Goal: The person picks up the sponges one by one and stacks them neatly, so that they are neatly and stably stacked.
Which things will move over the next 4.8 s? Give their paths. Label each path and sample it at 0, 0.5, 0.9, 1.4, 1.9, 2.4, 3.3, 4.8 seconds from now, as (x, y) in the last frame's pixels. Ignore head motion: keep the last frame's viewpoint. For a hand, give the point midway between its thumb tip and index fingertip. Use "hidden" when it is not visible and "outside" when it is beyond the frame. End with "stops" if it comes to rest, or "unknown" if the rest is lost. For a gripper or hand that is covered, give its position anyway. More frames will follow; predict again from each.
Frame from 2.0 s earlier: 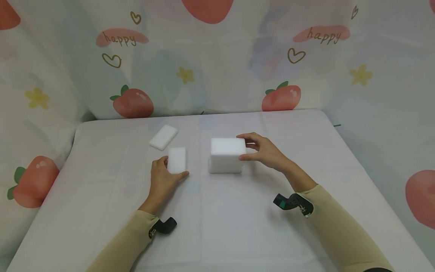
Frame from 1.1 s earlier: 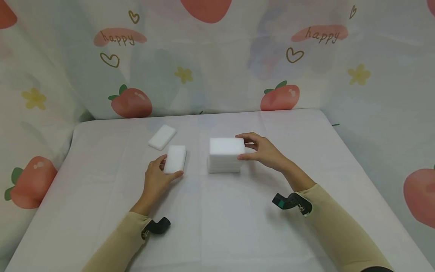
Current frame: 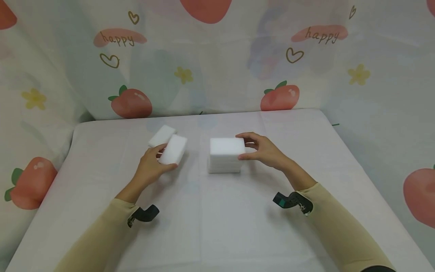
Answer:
white rectangular sponge: (174, 150) (179, 148) (184, 145) (189, 137) (194, 128) (205, 126) (222, 134) (228, 142)
left hand: (179, 155) (183, 151) (187, 147) (191, 141) (197, 133) (205, 130) (220, 136) (227, 142)

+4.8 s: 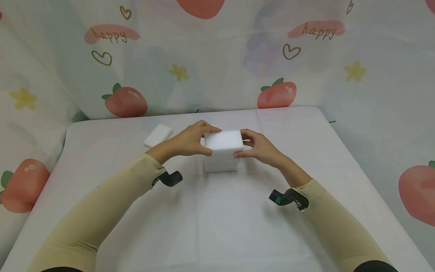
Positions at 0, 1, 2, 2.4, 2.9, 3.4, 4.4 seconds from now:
left hand: (223, 141) (224, 141) (200, 133) (168, 131) (163, 136) (163, 139) (163, 139)

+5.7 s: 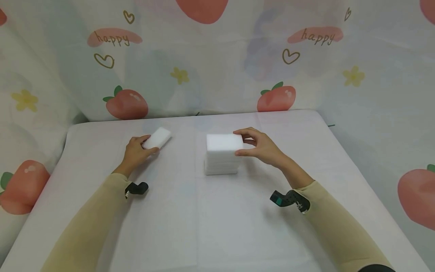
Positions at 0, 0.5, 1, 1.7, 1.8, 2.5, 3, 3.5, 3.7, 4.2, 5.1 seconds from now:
white rectangular sponge: (157, 139) (160, 136) (163, 134) (171, 131) (172, 131) (182, 130) (189, 131) (187, 132) (189, 132) (196, 133) (212, 132)
left hand: (162, 142) (165, 140) (167, 137) (176, 135) (177, 135) (186, 134) (191, 135) (190, 135) (191, 135) (198, 136) (213, 135)

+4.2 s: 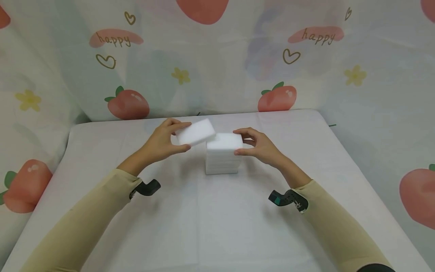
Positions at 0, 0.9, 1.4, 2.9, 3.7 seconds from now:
white rectangular sponge: (196, 133) (211, 132) (219, 134) (224, 138) (224, 139)
left hand: (198, 136) (213, 135) (221, 136) (226, 139) (226, 140)

